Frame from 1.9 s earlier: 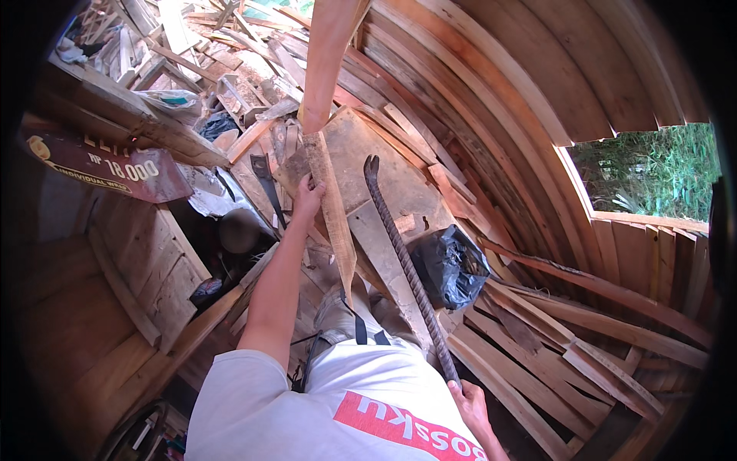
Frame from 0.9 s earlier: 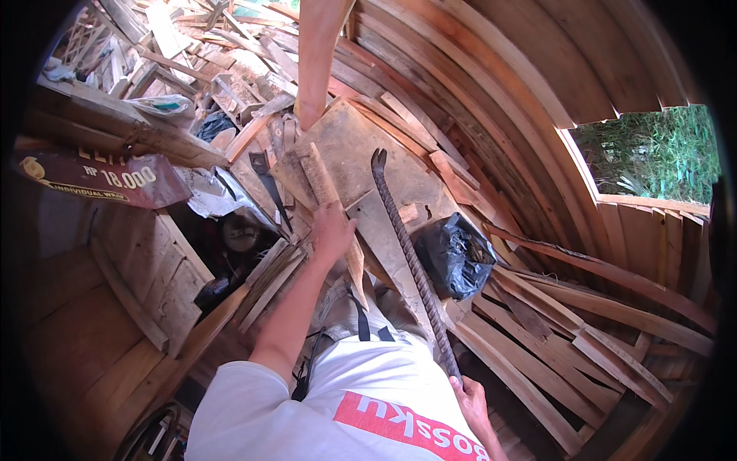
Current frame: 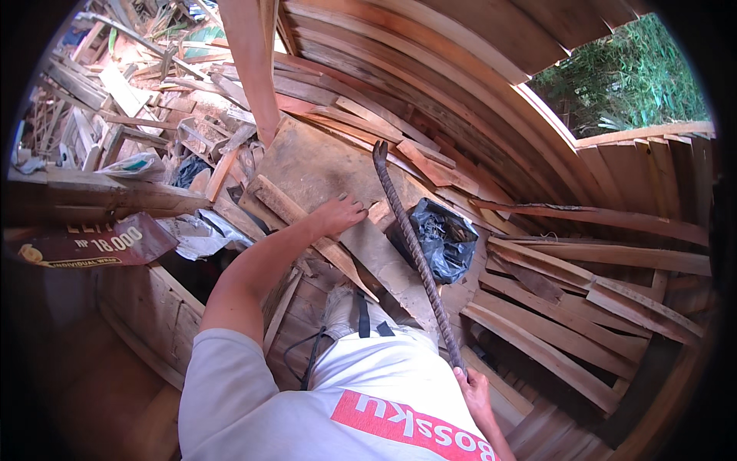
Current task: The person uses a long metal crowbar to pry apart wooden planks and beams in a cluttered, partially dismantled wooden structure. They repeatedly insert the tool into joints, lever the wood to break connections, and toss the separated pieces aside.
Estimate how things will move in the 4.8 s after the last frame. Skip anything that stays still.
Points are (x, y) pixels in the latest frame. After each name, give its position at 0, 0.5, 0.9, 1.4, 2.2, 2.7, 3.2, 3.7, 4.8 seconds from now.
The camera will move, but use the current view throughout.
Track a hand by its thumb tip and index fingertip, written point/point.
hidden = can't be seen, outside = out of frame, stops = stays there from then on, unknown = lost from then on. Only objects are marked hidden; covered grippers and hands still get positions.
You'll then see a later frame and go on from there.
long ribbed metal crowbar: (419, 258) (413, 259) (397, 261) (375, 256) (358, 224) (288, 168) (169, 184) (167, 174) (168, 172)
wide grey plank with a jagged end: (386, 263) (356, 260) (331, 257) (324, 247) (330, 243) (335, 242) (337, 239) stops
left hand: (336, 235)/(362, 214) (302, 242)/(330, 211) (273, 230)/(296, 202) (285, 239)/(284, 202) (296, 211)/(262, 202) (298, 209)/(263, 203) (300, 206)/(264, 199) (304, 205)/(266, 198) (308, 205)/(270, 197)
right hand: (455, 371)/(460, 382) (454, 369)/(459, 382) (452, 363)/(465, 379) (446, 360)/(463, 369) (515, 304)/(537, 314) (361, 39)/outside (64, 103)/(67, 84) (55, 92)/(67, 65) (65, 96)/(78, 76)

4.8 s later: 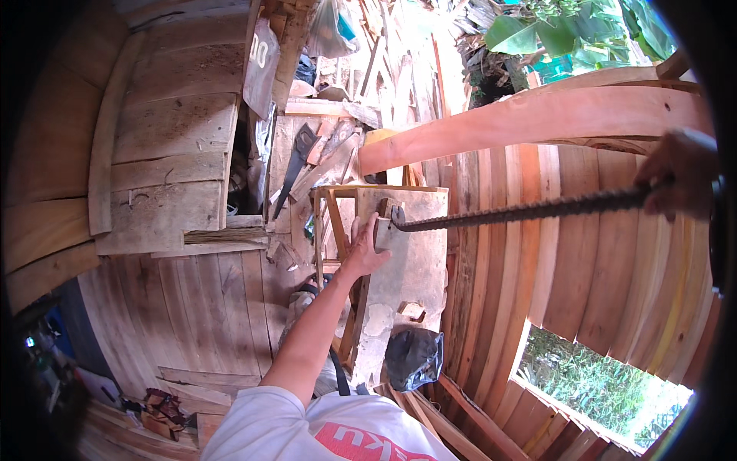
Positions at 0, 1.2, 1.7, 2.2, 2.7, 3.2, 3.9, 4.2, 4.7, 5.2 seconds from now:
long ribbed metal crowbar: (512, 214) (462, 370) (414, 347) (379, 323) (366, 316) (389, 361) (347, 417) (335, 400) (344, 407) (372, 393)
wide grey plank with a jagged end: (380, 297) (371, 298) (364, 300) (360, 297) (356, 295) (356, 295) (356, 295) (354, 281) (346, 267) (353, 274)
left hand: (389, 255)/(374, 213) (379, 247)/(362, 204) (368, 242)/(357, 203) (354, 230)/(353, 198) (381, 195)/(387, 198) (452, 278)/(450, 278) (427, 331)/(446, 321) (363, 270)/(339, 248) (363, 273)/(329, 257) (361, 282)/(338, 265)
right hand: (655, 215)/(650, 202) (486, 451)/(499, 427) (422, 439)/(437, 432) (387, 414)/(394, 412) (371, 399)/(375, 404) (357, 446)/(357, 447) (309, 449)/(304, 450) (303, 441)/(300, 442) (327, 440)/(324, 442) (353, 433)/(351, 435)

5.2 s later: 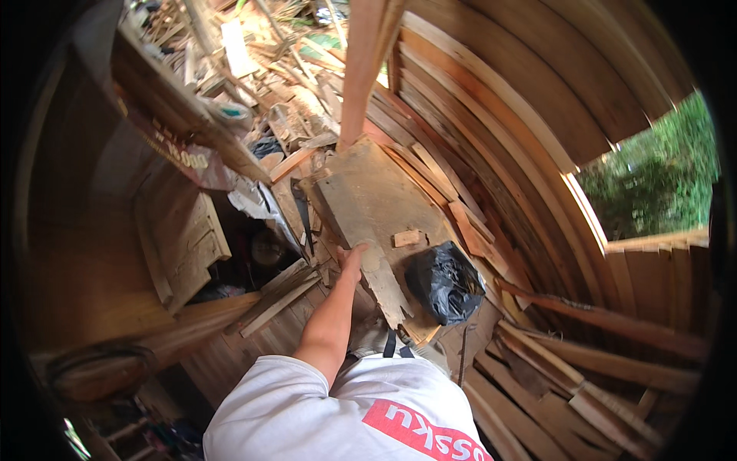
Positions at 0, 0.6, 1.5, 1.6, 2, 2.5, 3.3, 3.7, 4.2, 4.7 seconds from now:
long ribbed metal crowbar: (463, 355) (477, 346) (494, 334) (495, 331) (497, 333) (512, 326) (517, 325) (525, 328) (526, 330) (529, 310)
wide grey plank with a jagged end: (364, 245) (367, 247) (354, 236) (354, 234) (355, 238) (356, 235) (439, 170) (471, 190) (495, 196) (495, 196)
left hand: (364, 245)/(346, 245) (369, 244)/(357, 243) (355, 228)/(343, 229) (355, 228)/(344, 229) (351, 228)/(345, 230) (354, 224)/(348, 227) (415, 144)/(407, 153) (482, 166)/(477, 170) (502, 170)/(489, 157) (566, 333)/(565, 321)
right hand: (457, 406)/(457, 409) (469, 401)/(469, 404) (494, 367)/(494, 373) (496, 363)/(494, 369) (497, 367)/(500, 372) (520, 360)/(521, 362) (523, 355)/(523, 355) (529, 350)/(531, 354) (527, 350)/(530, 350) (528, 319)/(527, 320)

